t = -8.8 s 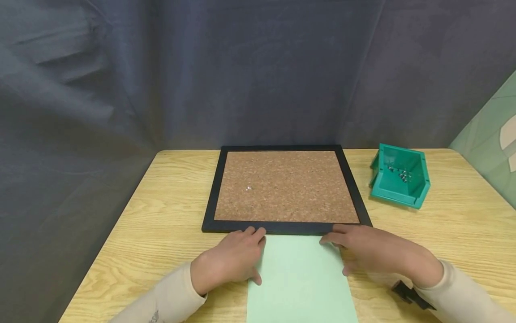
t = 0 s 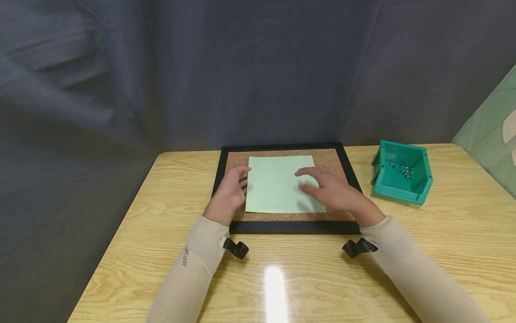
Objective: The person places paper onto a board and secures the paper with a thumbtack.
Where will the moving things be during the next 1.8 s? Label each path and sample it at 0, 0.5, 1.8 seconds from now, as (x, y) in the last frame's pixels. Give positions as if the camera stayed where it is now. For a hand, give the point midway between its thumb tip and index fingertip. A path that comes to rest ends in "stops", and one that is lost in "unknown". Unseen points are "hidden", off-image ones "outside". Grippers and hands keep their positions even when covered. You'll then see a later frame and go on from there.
left hand: (254, 168) (259, 165) (283, 216)
right hand: (304, 180) (300, 210) (300, 210)

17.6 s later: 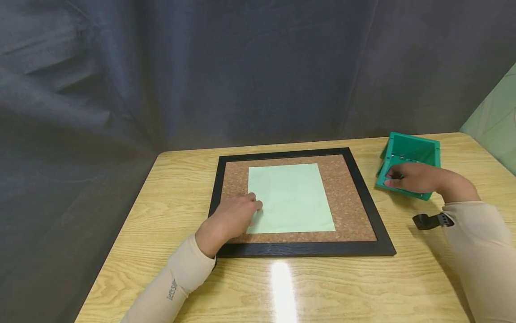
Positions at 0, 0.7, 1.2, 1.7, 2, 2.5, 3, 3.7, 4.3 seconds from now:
right hand: (393, 182) (391, 174) (395, 174) (399, 174) (395, 172) (367, 190) (364, 189) (370, 192) (372, 193)

